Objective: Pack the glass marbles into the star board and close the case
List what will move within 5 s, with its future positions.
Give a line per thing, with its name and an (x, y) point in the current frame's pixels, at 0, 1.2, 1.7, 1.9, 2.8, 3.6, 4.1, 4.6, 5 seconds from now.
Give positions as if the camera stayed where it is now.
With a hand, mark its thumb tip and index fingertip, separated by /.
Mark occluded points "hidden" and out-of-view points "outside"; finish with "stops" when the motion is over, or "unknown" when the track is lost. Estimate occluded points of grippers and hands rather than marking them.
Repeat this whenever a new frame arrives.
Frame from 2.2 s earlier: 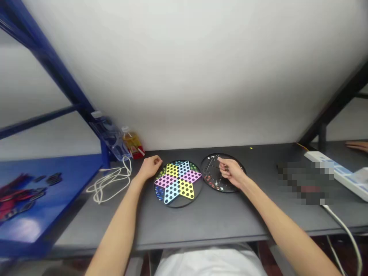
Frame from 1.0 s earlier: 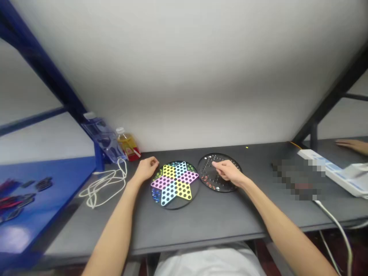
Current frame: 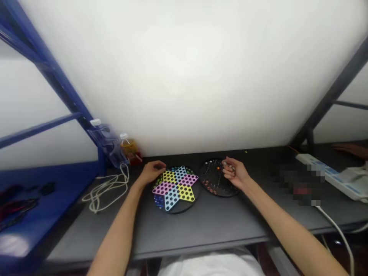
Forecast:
bunch of pale glass marbles: (229, 169) (193, 173) hidden hidden hidden (183, 168) stops
right hand: (226, 158)/(228, 165) (192, 161)/(197, 170) (192, 161)/(195, 171) (191, 161)/(195, 172) (194, 159)/(195, 173) (191, 162)/(192, 172) (195, 158)/(196, 169) (209, 182)/(207, 180) (213, 172)/(210, 171)

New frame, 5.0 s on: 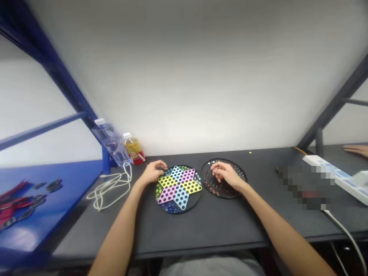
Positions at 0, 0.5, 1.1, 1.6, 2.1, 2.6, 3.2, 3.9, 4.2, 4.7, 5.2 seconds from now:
bunch of red glass marbles: (212, 189) (215, 182) (218, 175) (220, 173) (222, 171) hidden hidden (223, 172) (224, 171) (225, 169) (227, 167)
right hand: (215, 173)/(213, 171) (206, 183)/(207, 183) (212, 167)/(214, 173) (206, 181)/(209, 185) (217, 163)/(221, 170) (208, 183)/(209, 185) (208, 177)/(218, 183) (220, 162)/(218, 169) (215, 168)/(225, 178) (220, 196)/(216, 192) (225, 160)/(221, 162)

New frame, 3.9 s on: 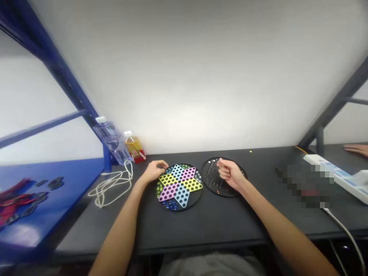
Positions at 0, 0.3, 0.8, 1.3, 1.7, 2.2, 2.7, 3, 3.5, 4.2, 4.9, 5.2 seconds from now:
round star game board: (180, 185) (180, 185) (180, 185) (180, 185) (181, 183) (184, 177) stops
bunch of red glass marbles: (223, 170) (224, 169) (226, 167) (227, 165) hidden hidden hidden (201, 172) (202, 175) stops
right hand: (220, 160)/(218, 168) (216, 166)/(226, 176) (220, 193)/(216, 190) (225, 158)/(221, 161) (229, 154)/(234, 165) (206, 153)/(212, 164) (201, 152)/(204, 165) (199, 153)/(201, 166) (199, 153)/(201, 165) (195, 164)/(196, 167) (206, 170)/(203, 166) (223, 162)/(222, 160)

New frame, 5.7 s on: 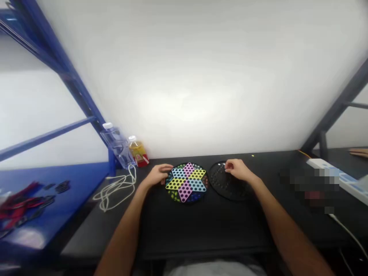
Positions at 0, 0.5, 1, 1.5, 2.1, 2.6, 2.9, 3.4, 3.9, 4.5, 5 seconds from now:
round case lid, black inside with blue printed top: (232, 180) (232, 180) (232, 180) (231, 181) (234, 180) (226, 165) (204, 162) (186, 181) (185, 182) (186, 183) (196, 185)
small orange game piece: (227, 169) (208, 174) (187, 179) hidden hidden hidden hidden hidden hidden hidden hidden
left hand: (166, 177)/(173, 168) (166, 178)/(173, 168) (166, 178)/(173, 169) (166, 178)/(173, 169) (166, 177)/(173, 169) (168, 175)/(173, 168) (171, 165)/(173, 166) (171, 165)/(174, 166) (172, 173)/(174, 167) (173, 173)/(174, 169) (182, 173)/(184, 170)
right hand: (226, 171)/(225, 171) (186, 179)/(185, 180) (188, 179)/(187, 181) (243, 165)/(243, 167) (242, 162)/(243, 164) (244, 157)/(235, 153) (216, 174)/(210, 161) (207, 184)/(202, 177) (209, 179)/(206, 174) (209, 177)/(205, 176) (216, 171)/(220, 179)

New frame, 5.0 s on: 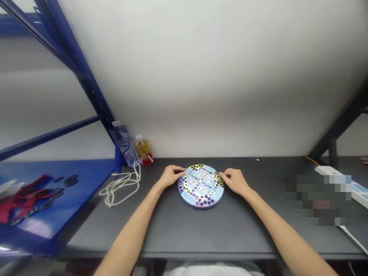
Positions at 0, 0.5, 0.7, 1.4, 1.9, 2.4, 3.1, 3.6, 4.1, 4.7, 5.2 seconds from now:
round case lid, black inside with blue printed top: (201, 185) (208, 188) (209, 189) (211, 193) (208, 192) stops
left hand: (186, 173)/(188, 170) (193, 175)/(194, 172) (194, 176)/(195, 172) (194, 178)/(195, 175) (192, 177)/(193, 174) (191, 178)/(192, 175) (190, 178)/(190, 175) (191, 177)/(190, 176) (191, 177)/(189, 176) (180, 169)/(176, 160) unknown
right hand: (221, 173)/(224, 181) (223, 176)/(233, 185) (224, 177)/(234, 185) (224, 179)/(229, 183) (222, 178)/(228, 183) (220, 178)/(227, 183) (220, 176)/(225, 180) (221, 176)/(226, 180) (222, 176)/(226, 179) (229, 168)/(233, 159) unknown

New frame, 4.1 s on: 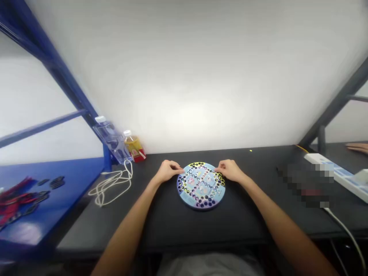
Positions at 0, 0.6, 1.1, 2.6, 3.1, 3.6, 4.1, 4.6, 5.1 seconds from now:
left hand: (184, 172)/(182, 171) (173, 165)/(168, 156) unknown
right hand: (215, 169)/(219, 172) (222, 161)/(227, 152) unknown

